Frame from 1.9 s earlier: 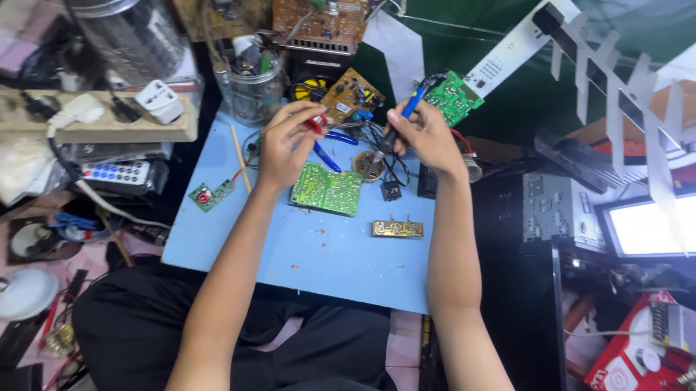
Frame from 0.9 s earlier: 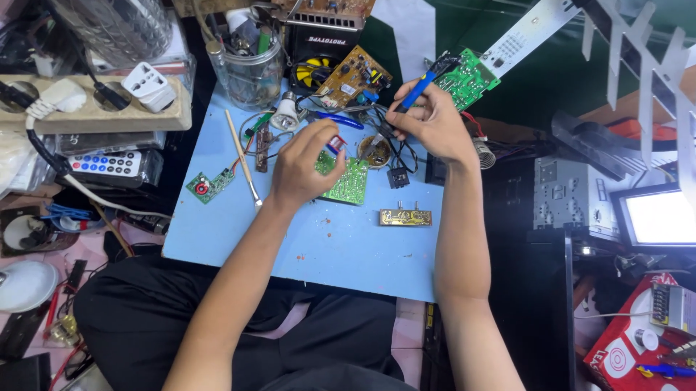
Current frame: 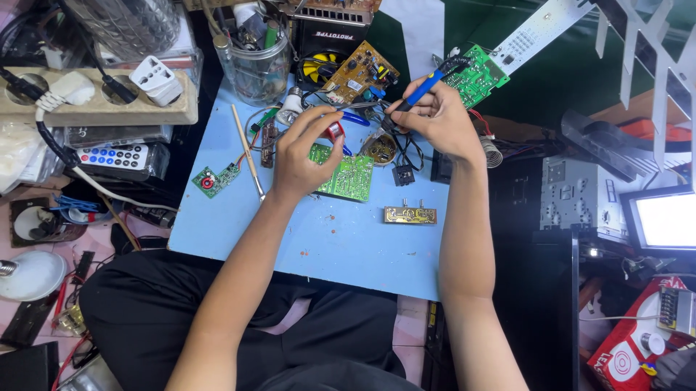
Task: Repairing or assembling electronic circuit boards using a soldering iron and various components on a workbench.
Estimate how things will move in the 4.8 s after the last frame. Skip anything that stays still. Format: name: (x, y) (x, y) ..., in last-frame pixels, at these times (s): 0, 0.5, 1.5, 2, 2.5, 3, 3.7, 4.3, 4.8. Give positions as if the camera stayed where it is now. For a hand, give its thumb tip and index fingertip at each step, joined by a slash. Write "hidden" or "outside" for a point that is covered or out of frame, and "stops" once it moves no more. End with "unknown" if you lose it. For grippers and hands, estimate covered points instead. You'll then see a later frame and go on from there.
red solder wire spool: (335, 131) (338, 136) (346, 141) (342, 141) (343, 140) (345, 142) stops
left hand: (338, 135)/(342, 115) (345, 138)/(347, 121) (355, 143)/(355, 126) (353, 145)/(354, 126) (354, 145)/(353, 126) (355, 147)/(356, 128) (358, 149)/(361, 130) stops

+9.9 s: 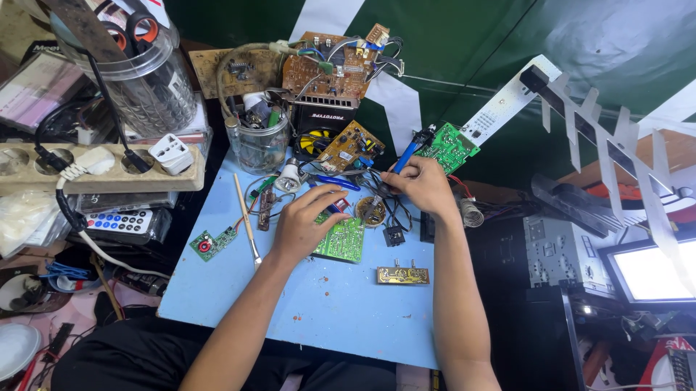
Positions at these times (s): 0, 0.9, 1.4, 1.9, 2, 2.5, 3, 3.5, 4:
red solder wire spool: (338, 205) (339, 206) (339, 206) (340, 206) (340, 206) (340, 200) (327, 191) stops
left hand: (347, 212)/(350, 193) (348, 213)/(349, 194) (348, 213)/(351, 195) (348, 213)/(349, 195) (348, 213)/(350, 194) (347, 207)/(350, 186) (336, 195)/(335, 176) stops
right hand: (385, 179)/(389, 174) (386, 178)/(391, 174) (386, 178)/(392, 174) (388, 177)/(393, 172) (387, 177)/(392, 172) (385, 175)/(391, 171) (379, 168)/(386, 165) (383, 161)/(388, 158) (384, 160)/(389, 158)

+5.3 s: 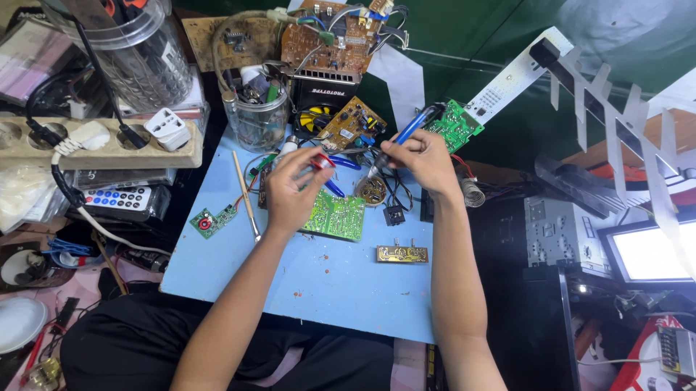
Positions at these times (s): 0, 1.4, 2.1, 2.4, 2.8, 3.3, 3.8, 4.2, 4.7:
blue soldering iron: (398, 141) (383, 155) stops
right hand: (382, 145)/(389, 143) (371, 164)/(380, 163) (370, 162)/(381, 164) (371, 164)/(381, 165) (371, 162)/(383, 158) (368, 160)/(383, 150) (366, 159)/(384, 153) stops

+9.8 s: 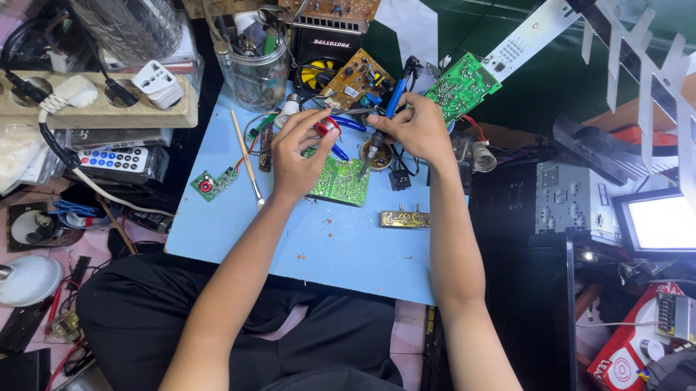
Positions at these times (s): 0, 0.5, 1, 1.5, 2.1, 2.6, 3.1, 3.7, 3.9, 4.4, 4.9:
left hand: (335, 132)/(331, 112) (335, 131)/(329, 113) (335, 131)/(330, 111) (335, 131)/(329, 113) (338, 135)/(335, 113) (334, 144)/(337, 120) (336, 143)/(337, 127) (330, 132)/(334, 122) stops

